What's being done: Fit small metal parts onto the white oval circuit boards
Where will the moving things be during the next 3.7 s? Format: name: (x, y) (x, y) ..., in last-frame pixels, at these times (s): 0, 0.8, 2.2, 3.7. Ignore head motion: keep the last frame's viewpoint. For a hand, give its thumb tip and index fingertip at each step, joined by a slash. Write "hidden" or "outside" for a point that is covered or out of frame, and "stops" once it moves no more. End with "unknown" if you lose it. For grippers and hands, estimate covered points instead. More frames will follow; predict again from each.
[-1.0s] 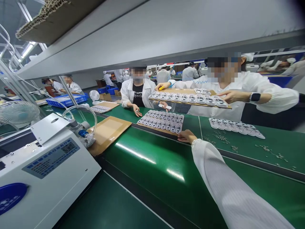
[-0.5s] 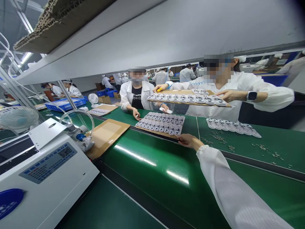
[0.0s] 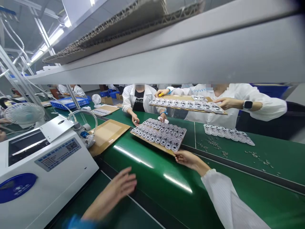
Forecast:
cardboard tray of white oval circuit boards: (159, 135) (150, 150) (144, 226) outside
left hand: (124, 168)/(127, 167) (121, 139)/(121, 137) (99, 220)/(99, 204) unknown
right hand: (173, 150)/(172, 152) (176, 151)/(172, 155) (186, 180)/(189, 172) (164, 188)/(165, 178)

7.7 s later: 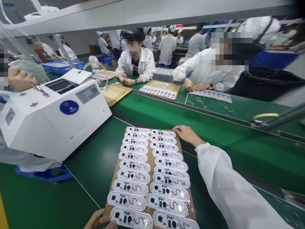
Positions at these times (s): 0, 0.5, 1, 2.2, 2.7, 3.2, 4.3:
cardboard tray of white oval circuit boards: (150, 176) (176, 193) (188, 207) outside outside stops
right hand: (171, 130)/(172, 131) (218, 157)/(217, 158) outside outside unknown

